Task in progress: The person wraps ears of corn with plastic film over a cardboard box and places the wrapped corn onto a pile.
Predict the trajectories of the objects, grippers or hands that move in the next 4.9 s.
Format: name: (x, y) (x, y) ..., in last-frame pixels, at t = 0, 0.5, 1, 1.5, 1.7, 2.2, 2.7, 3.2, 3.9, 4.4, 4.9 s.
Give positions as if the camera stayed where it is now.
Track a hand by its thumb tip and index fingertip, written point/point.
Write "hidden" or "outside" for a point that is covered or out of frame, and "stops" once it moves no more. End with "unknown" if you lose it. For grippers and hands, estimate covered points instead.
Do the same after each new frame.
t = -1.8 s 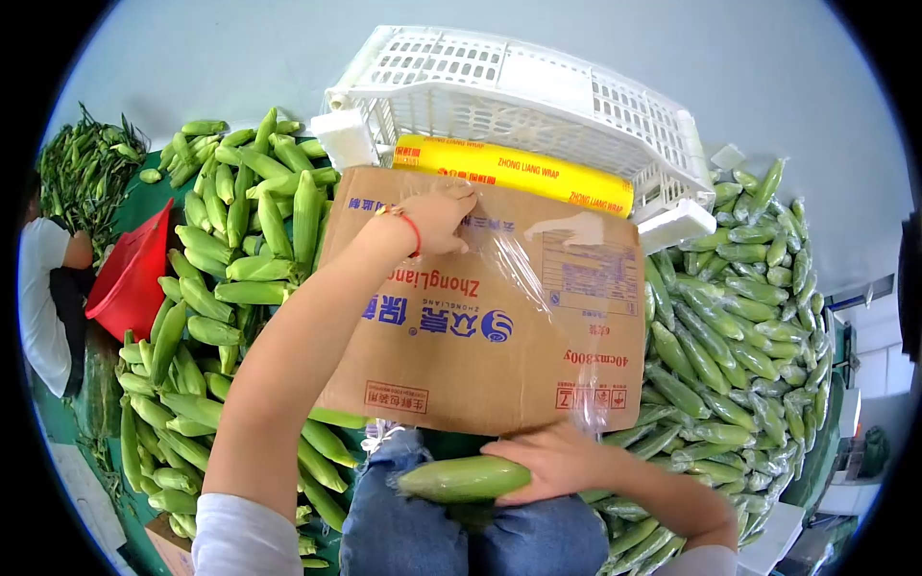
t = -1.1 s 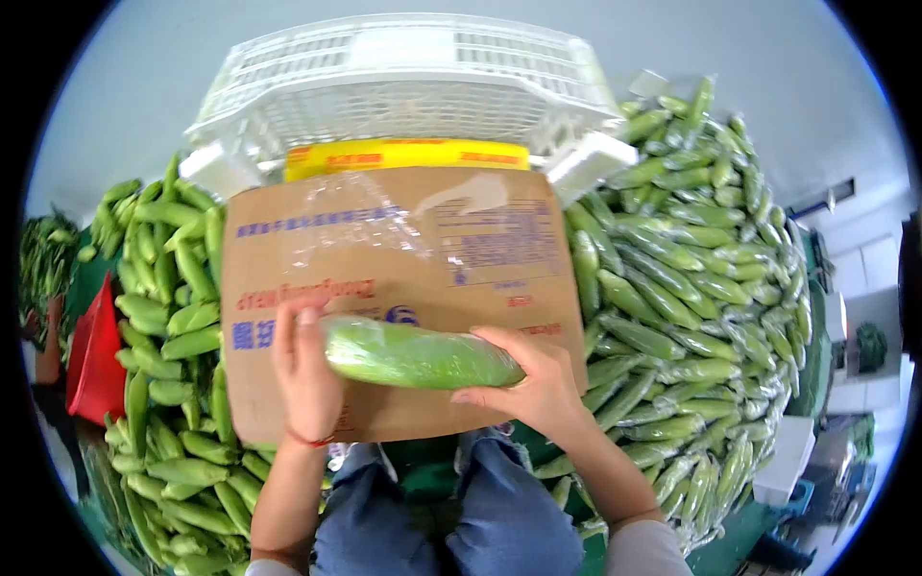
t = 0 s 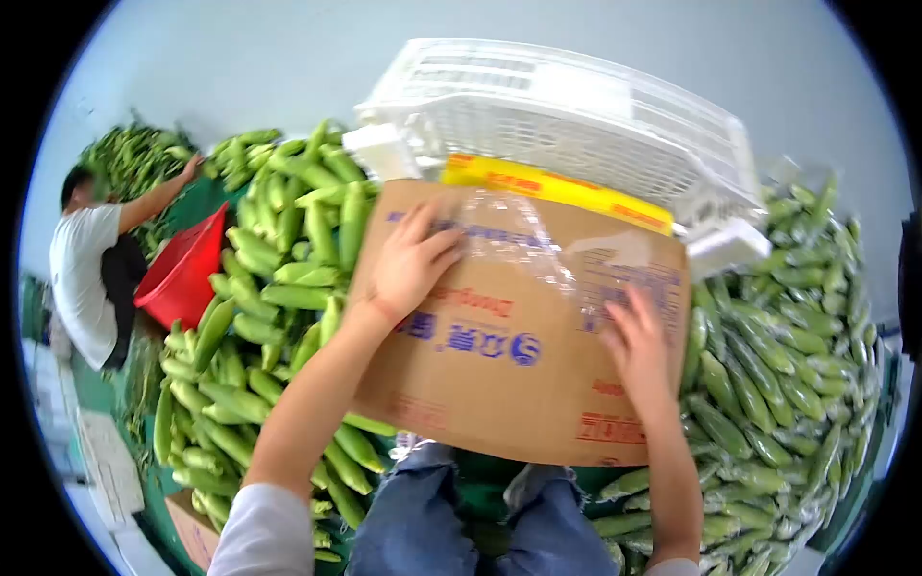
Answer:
ear of corn: hidden (216, 401) (250, 379) (507, 379) (494, 351) (507, 418) (500, 295) (544, 430) (731, 446) (770, 489) hidden
left hand: (450, 253)/(455, 223) (358, 458)/(360, 451) (265, 389)/(259, 378) (490, 401)/(523, 350) (411, 411)/(414, 393) (502, 442)/(506, 377) (499, 263)/(510, 214) (542, 374)/(571, 335) (558, 441)/(555, 380) (540, 480)/(584, 457) (446, 211)/(449, 208)
right hand: (616, 336)/(620, 311) (605, 457)/(608, 452) (601, 462)/(602, 459) (562, 393)/(572, 368) (544, 355)/(558, 339) (531, 390)/(550, 392) (506, 328)/(516, 275) (575, 400)/(508, 431) (776, 381)/(775, 340) (779, 484)/(773, 468) (606, 283)/(608, 277)

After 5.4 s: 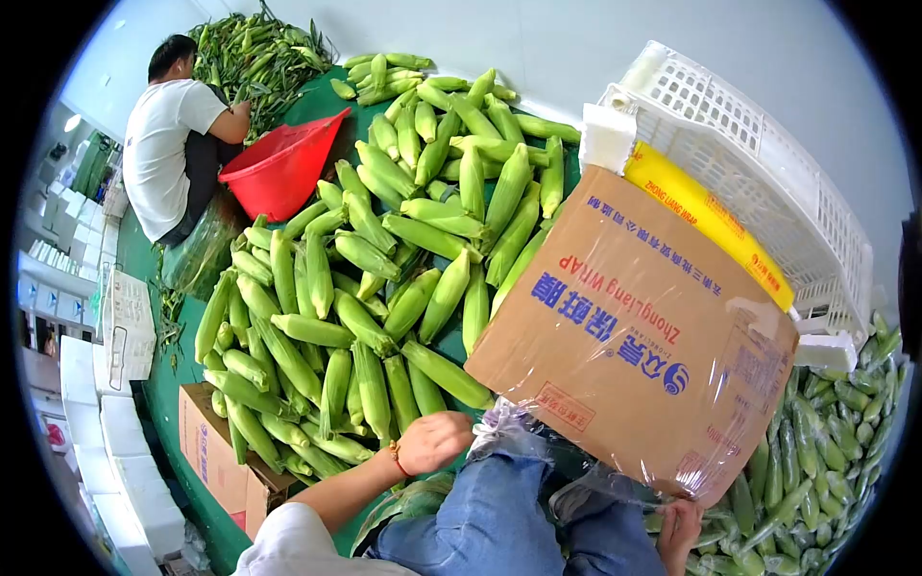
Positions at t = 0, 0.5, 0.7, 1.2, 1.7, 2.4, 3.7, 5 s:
ear of corn: (364, 323) (376, 323) (589, 391) (721, 421) (710, 446) (681, 453) (820, 526) hidden
left hand: (462, 442)/(471, 433) (366, 327)/(368, 323) (500, 403)/(512, 363) (599, 451)/(626, 372) (642, 457)/(641, 419) (652, 325)/(684, 270) (654, 521)/(720, 478) (485, 456)/(497, 448)
right hand: (671, 508)/(671, 507) (668, 507)/(668, 508) (667, 511)/(671, 510) (683, 424)/(706, 406) (674, 418)/(686, 422) (635, 482)/(662, 443) (798, 527)/(810, 483) (668, 512)/(667, 511)

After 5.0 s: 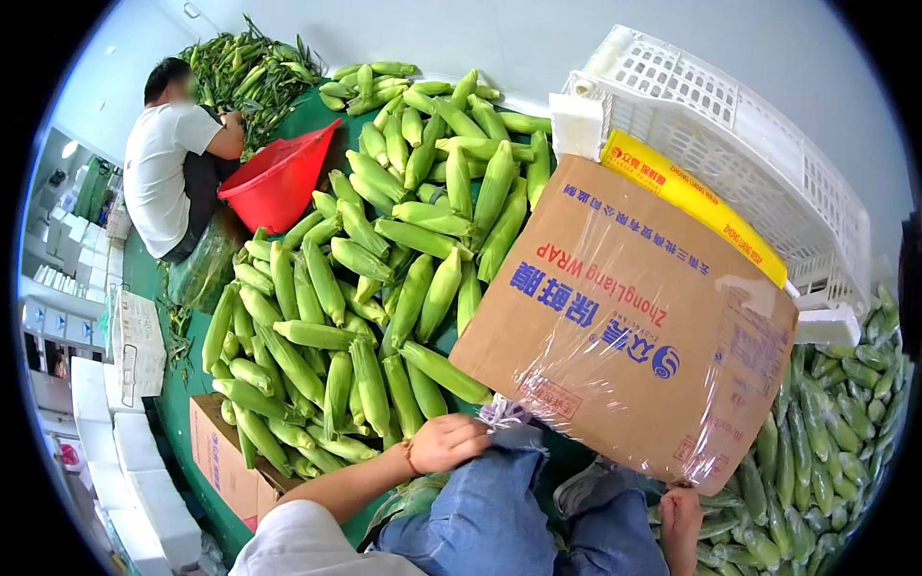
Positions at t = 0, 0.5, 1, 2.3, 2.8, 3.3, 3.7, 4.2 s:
ear of corn: (444, 372) (421, 378) (682, 424) (654, 329) (622, 481) (701, 423) (696, 421) (744, 500)
left hand: (476, 448)/(488, 439) (408, 398)/(399, 374) (641, 432)/(680, 409) (658, 282)/(679, 239) (651, 295)/(679, 242) (707, 309)/(736, 298) (622, 351)/(626, 351) (699, 516)/(744, 491)
right hand: (668, 501)/(667, 500) (664, 499)/(673, 495) (680, 512)/(690, 505) (645, 385)/(668, 328) (633, 520)/(643, 478) (711, 402)/(667, 438) (776, 423)/(761, 410) (739, 505)/(731, 486)

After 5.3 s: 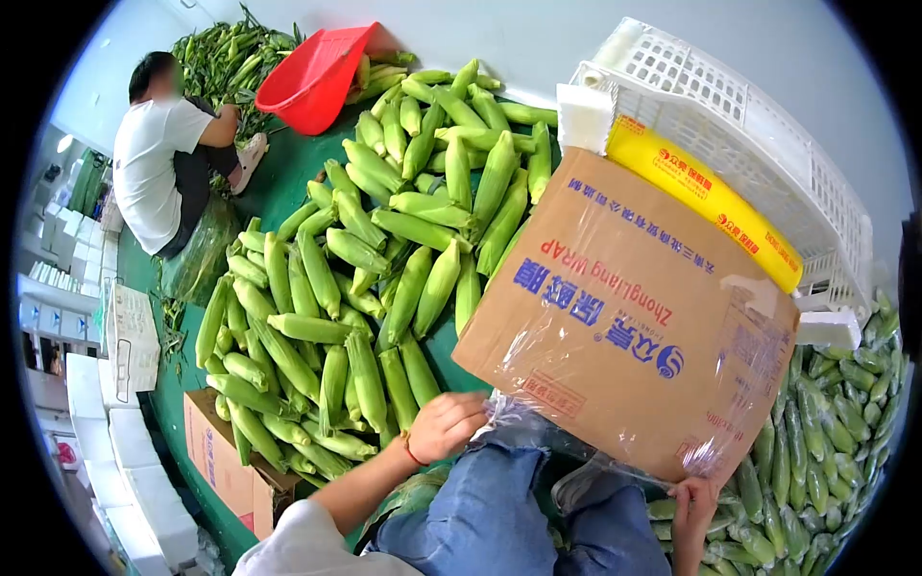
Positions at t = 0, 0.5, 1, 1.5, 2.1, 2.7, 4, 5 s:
ear of corn: (419, 373) (433, 380) (710, 429) (664, 375) (673, 413) (621, 462) (772, 491) hidden
left hand: (478, 424)/(486, 415) (438, 381)/(436, 378) (639, 420)/(690, 411) (564, 315)/(568, 312) (646, 413)/(666, 336) (674, 286)/(699, 241) (653, 483)/(689, 433) (629, 229)/(635, 214)
right hand: (684, 489)/(682, 493) (682, 483)/(680, 486) (689, 500)/(694, 494) (691, 382)/(709, 369) (667, 414)/(690, 389) (633, 491)/(658, 443) (834, 451)/(840, 434) (742, 333)/(753, 319)

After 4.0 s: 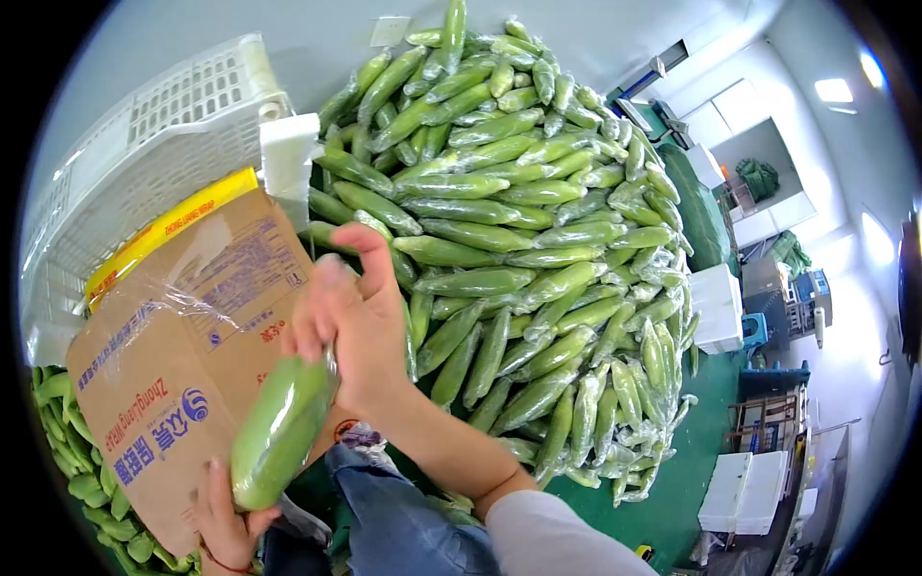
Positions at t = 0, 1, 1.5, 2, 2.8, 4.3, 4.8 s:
ear of corn: hidden hidden hidden hidden (131, 477) (97, 488) (123, 434)
left hand: (270, 501)/(217, 459) (103, 375)/(94, 364) outside outside (119, 480)/(116, 473) (109, 443)/(87, 380) (173, 460)/(199, 443)
right hand: (317, 268)/(327, 230) (206, 304)/(200, 284) (341, 448)/(344, 445) (341, 473)/(338, 470) (192, 430)/(191, 399) (191, 429)/(173, 511) (183, 351)/(166, 364)

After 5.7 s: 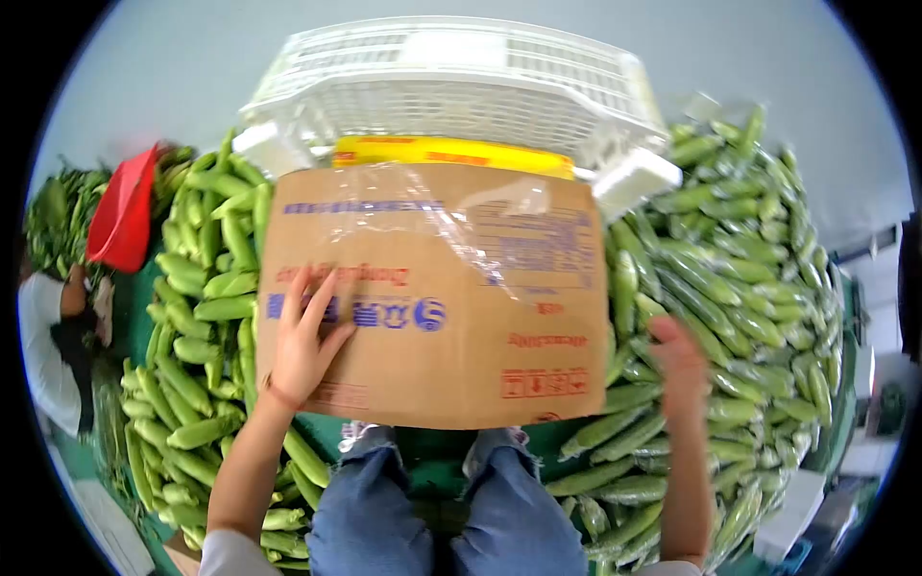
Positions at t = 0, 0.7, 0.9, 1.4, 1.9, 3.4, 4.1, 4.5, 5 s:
ear of corn: (284, 444) (284, 444) (290, 440) (204, 405) (406, 344) (432, 448) (407, 331) (563, 389) (799, 419)
left hand: (347, 328)/(334, 283) (304, 444)/(296, 438) (317, 451)/(277, 442) (200, 433)/(232, 403) (404, 387)/(406, 360) (403, 238)/(408, 182) (328, 277)/(332, 274) (464, 451)/(464, 375) (358, 383)/(372, 335)
right hand: (654, 346)/(656, 323) (545, 415)/(546, 420) (541, 411)/(540, 414) (538, 415)/(538, 415) (464, 343)/(472, 320) (469, 485)/(466, 428) (474, 367)/(498, 303) (688, 309)/(678, 254) (809, 432)/(801, 420)

